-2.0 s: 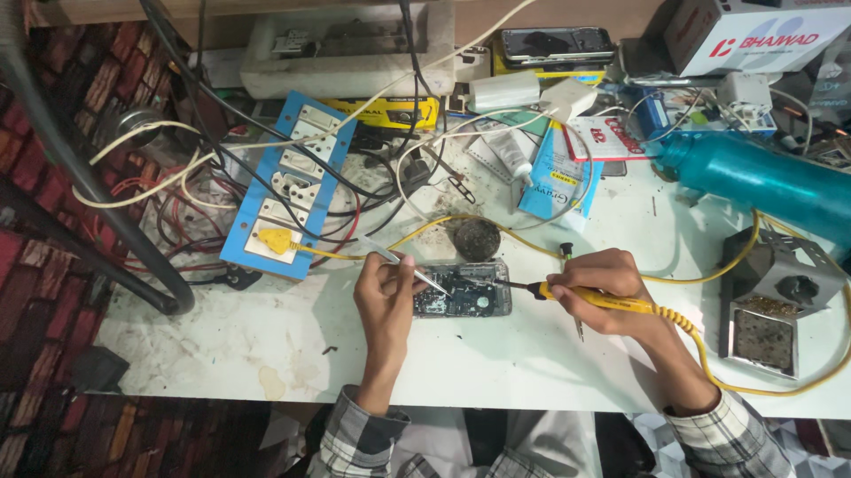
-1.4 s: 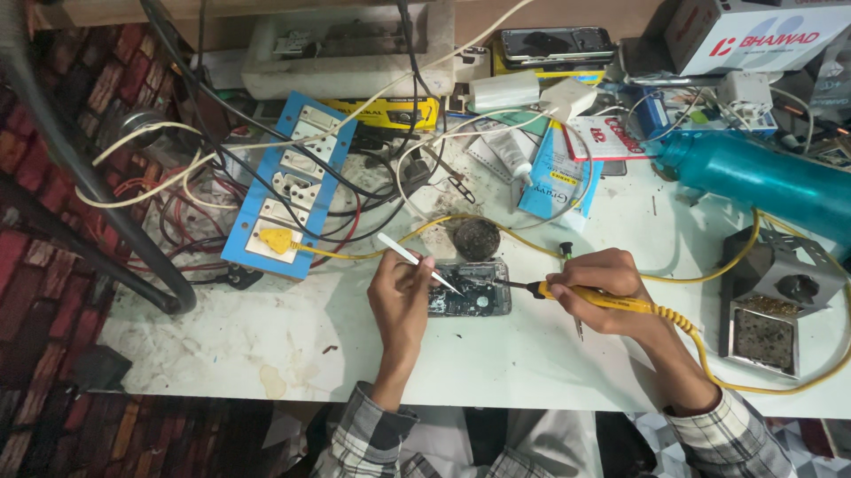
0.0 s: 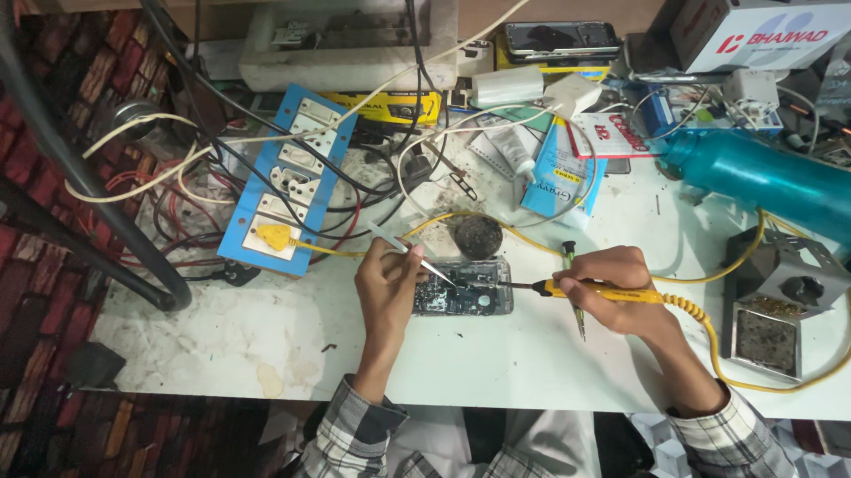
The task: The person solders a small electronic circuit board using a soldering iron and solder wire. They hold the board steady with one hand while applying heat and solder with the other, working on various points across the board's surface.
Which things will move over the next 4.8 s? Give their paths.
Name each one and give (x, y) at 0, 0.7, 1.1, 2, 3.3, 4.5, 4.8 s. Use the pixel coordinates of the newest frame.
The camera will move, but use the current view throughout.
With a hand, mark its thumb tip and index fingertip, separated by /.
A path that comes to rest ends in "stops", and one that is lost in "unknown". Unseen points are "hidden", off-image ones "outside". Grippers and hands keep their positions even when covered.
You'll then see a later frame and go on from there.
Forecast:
silver tweezers: (411, 255) (404, 253) (414, 231) (437, 232) (443, 224) (431, 220) (431, 221)
left hand: (419, 246)/(412, 250) (412, 246)/(406, 249) (426, 229)/(421, 227) (447, 230)/(440, 233) (448, 221)/(453, 225) (438, 217)/(441, 214) (439, 218)/(441, 216)

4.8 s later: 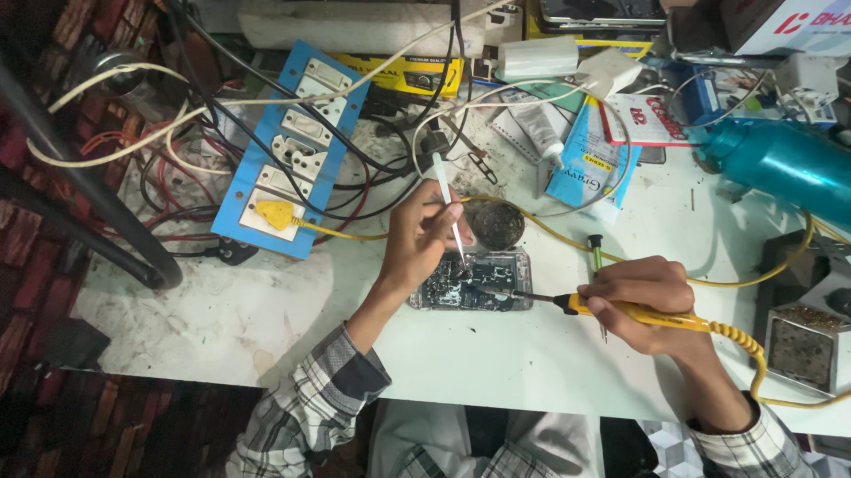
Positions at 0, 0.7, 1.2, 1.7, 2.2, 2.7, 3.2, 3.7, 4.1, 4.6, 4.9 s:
right hand: (591, 300)/(589, 293) (595, 295)/(591, 290) (603, 293)/(600, 290) (584, 297)/(579, 292) (584, 301)/(580, 294) (582, 300)/(580, 293) (584, 301)/(579, 294) (580, 302)/(577, 297) (575, 311)/(576, 299) (577, 301)/(579, 299) (570, 310)/(576, 300)

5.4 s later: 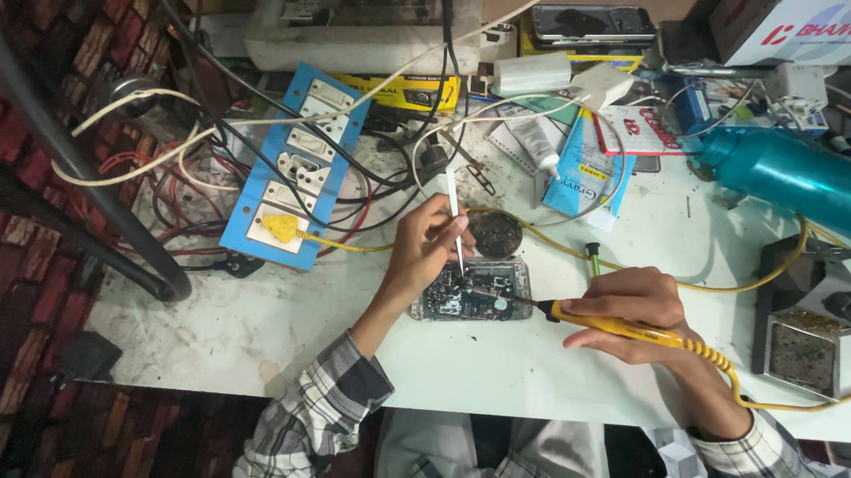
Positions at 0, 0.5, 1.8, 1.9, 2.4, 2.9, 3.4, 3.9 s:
yellow soldering iron: (613, 325) (612, 325) (632, 314) (632, 314) (632, 312) (633, 315) (615, 323) (615, 322)
right hand: (564, 346)/(569, 305) (564, 341)/(570, 305) (592, 297)/(594, 293) (590, 299)/(593, 295) (591, 297)/(593, 294) (593, 300)/(596, 297) (572, 310)/(572, 305) (572, 307)/(576, 306)

